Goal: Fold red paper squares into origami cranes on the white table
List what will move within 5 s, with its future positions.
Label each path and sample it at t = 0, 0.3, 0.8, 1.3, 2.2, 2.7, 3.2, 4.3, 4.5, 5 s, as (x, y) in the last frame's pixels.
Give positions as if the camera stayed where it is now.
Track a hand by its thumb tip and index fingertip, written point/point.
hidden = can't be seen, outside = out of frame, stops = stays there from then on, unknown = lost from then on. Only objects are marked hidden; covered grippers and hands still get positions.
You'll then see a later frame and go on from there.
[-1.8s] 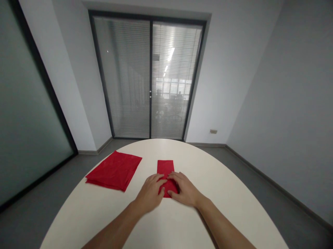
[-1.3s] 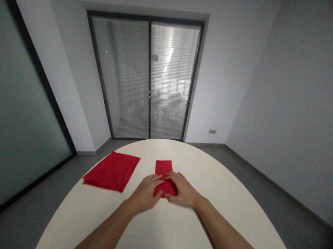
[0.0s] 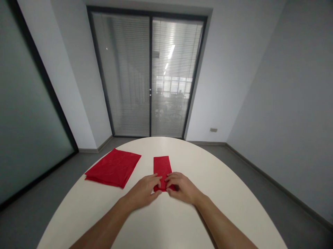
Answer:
folded red paper sheet: (163, 173) (163, 173) (163, 172) (164, 173) (165, 174) (165, 173) (164, 176) (165, 180) (165, 181) (165, 177)
left hand: (160, 192)/(163, 187) (159, 193)/(163, 185) (158, 182)/(159, 183) (157, 179)/(158, 179) (157, 176)/(157, 169) (156, 176)/(156, 165) (156, 180)/(162, 175) (160, 183)/(165, 182) (159, 185)/(166, 178) (161, 185)/(164, 176)
right hand: (169, 190)/(166, 192) (171, 187)/(168, 188) (168, 183)/(169, 186) (170, 183)/(169, 180) (171, 176)/(170, 174) (172, 176)/(172, 163) (171, 178)/(167, 169) (170, 186)/(165, 173) (171, 186)/(166, 172) (171, 180)/(168, 171)

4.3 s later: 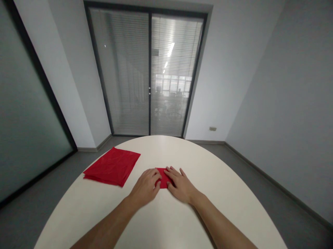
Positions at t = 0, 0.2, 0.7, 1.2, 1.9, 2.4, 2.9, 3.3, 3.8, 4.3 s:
left hand: (158, 181)/(163, 180) (157, 183)/(164, 176) (159, 183)/(162, 174) (158, 181)/(161, 174) (154, 176)/(158, 177) (152, 174)/(156, 173) (153, 174)/(156, 171) (153, 175)/(157, 171) (150, 167)/(153, 165) (149, 167)/(152, 165)
right hand: (169, 184)/(163, 171) (169, 184)/(164, 170) (169, 177)/(167, 169) (162, 187)/(163, 173) (167, 175)/(164, 177) (170, 175)/(166, 168) (173, 175)/(168, 165) (173, 174)/(168, 167) (172, 169)/(170, 169) (172, 171)/(169, 172)

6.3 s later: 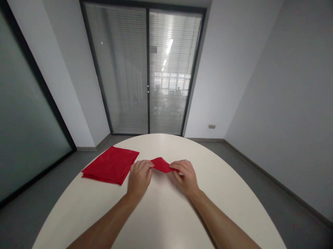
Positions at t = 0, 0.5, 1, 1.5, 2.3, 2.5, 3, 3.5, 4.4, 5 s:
folded red paper sheet: (162, 165) (160, 171) stops
left hand: (150, 168)/(153, 167) (146, 171)/(150, 171) (155, 178)/(156, 167) (155, 177)/(154, 166) (157, 177)/(161, 175) (159, 181)/(161, 178) (157, 178)/(158, 181) (156, 178)/(162, 170) (157, 175)/(161, 173) (157, 177)/(160, 174)
right hand: (174, 168)/(170, 168) (165, 181)/(159, 176) (166, 182)/(160, 180) (165, 185)/(160, 177) (165, 182)/(162, 181) (166, 179)/(163, 179) (171, 174)/(167, 163) (172, 173)/(168, 162) (165, 183)/(160, 184) (168, 184)/(161, 185)

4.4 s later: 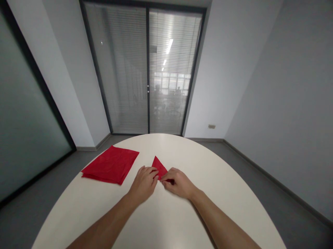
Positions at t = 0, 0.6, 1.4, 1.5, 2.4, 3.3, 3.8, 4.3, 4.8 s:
folded red paper sheet: (160, 169) (161, 171) (161, 177) (160, 177) (161, 174) (162, 171) (162, 173) (161, 174) (157, 176)
left hand: (157, 175)/(160, 173) (157, 177)/(160, 174) (153, 174)/(157, 173) (153, 174)/(157, 171) (160, 183)/(163, 171) (156, 179)/(161, 175) (152, 172)/(158, 167) (150, 169)/(155, 165) (148, 169)/(151, 165)
right hand: (165, 182)/(160, 184) (168, 184)/(161, 185) (166, 181)/(161, 178) (166, 182)/(160, 178) (170, 173)/(166, 168) (170, 170)/(167, 171) (170, 170)/(170, 158) (172, 173)/(167, 160) (171, 180)/(161, 168)

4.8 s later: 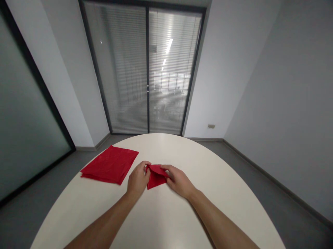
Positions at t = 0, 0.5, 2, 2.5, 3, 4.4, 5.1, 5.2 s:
folded red paper sheet: (157, 176) (160, 176) (161, 174) (161, 175) (162, 174) (161, 174) (163, 173) (163, 172)
left hand: (147, 169)/(150, 165) (152, 171)/(157, 167) (153, 180)/(161, 173) (154, 177)/(158, 168) (151, 176)/(160, 171) (157, 173)/(157, 175) (157, 177)/(161, 174) (158, 178)/(163, 175)
right hand: (170, 179)/(160, 167) (170, 180)/(159, 175) (168, 177)/(164, 169) (168, 177)/(164, 166) (174, 173)/(165, 168) (167, 173)/(166, 177) (172, 172)/(165, 170) (173, 172)/(166, 169)

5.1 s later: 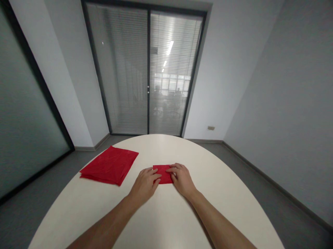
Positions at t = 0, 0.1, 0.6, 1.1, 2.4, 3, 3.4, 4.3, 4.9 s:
folded red paper sheet: (163, 174) (164, 174) (163, 173) (162, 176) (160, 171) (161, 169) stops
right hand: (173, 174)/(165, 171) (174, 173)/(166, 170) (170, 173)/(166, 169) (167, 174)/(164, 170) (168, 175)/(163, 170) (164, 179)/(160, 173) (164, 174)/(162, 177) (166, 173)/(164, 174) (167, 173)/(166, 175)

